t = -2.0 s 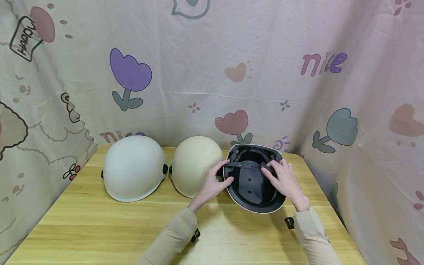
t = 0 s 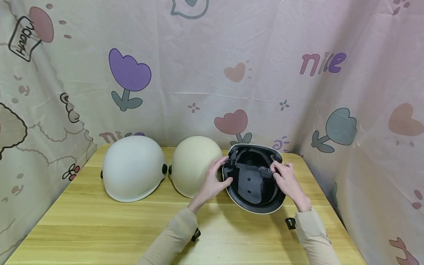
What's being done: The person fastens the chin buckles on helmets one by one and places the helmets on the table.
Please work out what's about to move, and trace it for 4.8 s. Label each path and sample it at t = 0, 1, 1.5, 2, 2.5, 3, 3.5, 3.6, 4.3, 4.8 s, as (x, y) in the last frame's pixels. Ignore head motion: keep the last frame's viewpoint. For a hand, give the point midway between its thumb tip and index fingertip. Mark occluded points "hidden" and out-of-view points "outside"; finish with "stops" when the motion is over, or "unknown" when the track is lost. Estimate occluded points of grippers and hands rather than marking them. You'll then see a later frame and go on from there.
right hand: (272, 174) (265, 171) (268, 174) (270, 161) (268, 169) (270, 170) (263, 174) (263, 173) (266, 164) (269, 168)

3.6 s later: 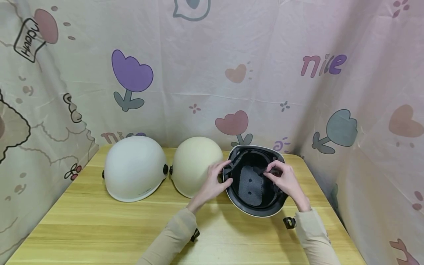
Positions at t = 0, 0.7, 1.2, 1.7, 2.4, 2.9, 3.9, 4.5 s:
left hand: (228, 172) (228, 172) (228, 171) (227, 170) (227, 172) (229, 173) (242, 179) (239, 180)
right hand: (264, 174) (266, 165) (270, 169) (263, 171) stops

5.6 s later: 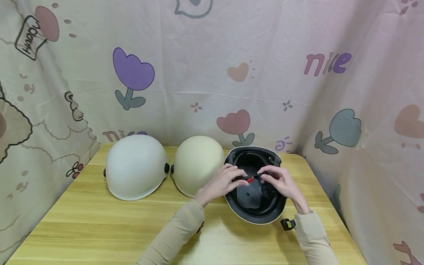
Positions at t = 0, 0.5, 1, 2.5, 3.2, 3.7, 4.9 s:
white helmet with black lining: (254, 185) (255, 184) (255, 183) (256, 180) (256, 178) stops
left hand: (243, 186) (244, 188) (245, 186) (241, 180) (235, 179) (232, 176) (222, 167)
right hand: (258, 177) (255, 178) (253, 179) (255, 183) (266, 175) (270, 173) (276, 168)

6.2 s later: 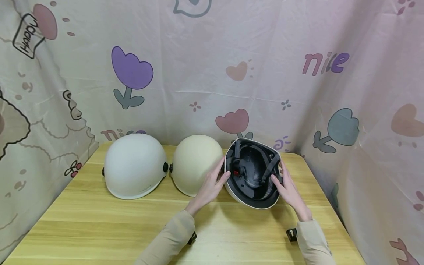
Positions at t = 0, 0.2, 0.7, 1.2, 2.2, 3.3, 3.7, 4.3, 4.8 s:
left hand: (223, 165) (224, 165) (227, 168) (227, 168) (227, 166) (227, 165) (227, 164) (230, 158) (231, 156)
right hand: (274, 168) (274, 169) (275, 170) (269, 169) (246, 180) (237, 164) (237, 164) (240, 166) (244, 165)

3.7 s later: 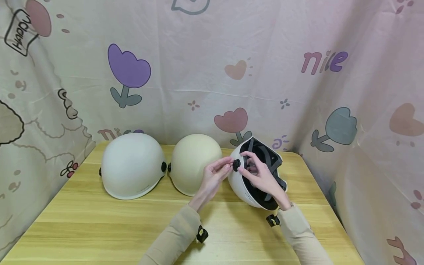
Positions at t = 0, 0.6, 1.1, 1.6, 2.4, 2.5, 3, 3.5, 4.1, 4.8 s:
white helmet with black lining: (255, 173) (248, 174) (244, 174) (242, 174) (243, 174) (243, 174) (245, 175) (248, 175) (250, 176) (253, 176)
left hand: (226, 163) (229, 158) (230, 156) (230, 156) (231, 156) (232, 156) (230, 155) (231, 155) (234, 157) (235, 157)
right hand: (236, 164) (239, 166) (243, 165) (249, 163) (255, 161) (256, 161) (264, 160) (269, 159) (271, 159) (275, 158)

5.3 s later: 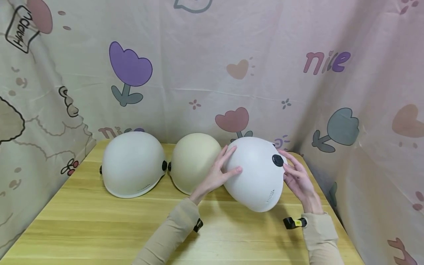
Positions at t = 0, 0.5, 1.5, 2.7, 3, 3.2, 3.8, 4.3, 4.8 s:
left hand: (236, 157) (236, 157) (234, 161) (239, 167) (240, 166) (242, 166) (242, 168) (240, 172) (240, 172)
right hand: (280, 159) (277, 157) (276, 160) (279, 161) (281, 160) (281, 161) (281, 166) (280, 171) (279, 171)

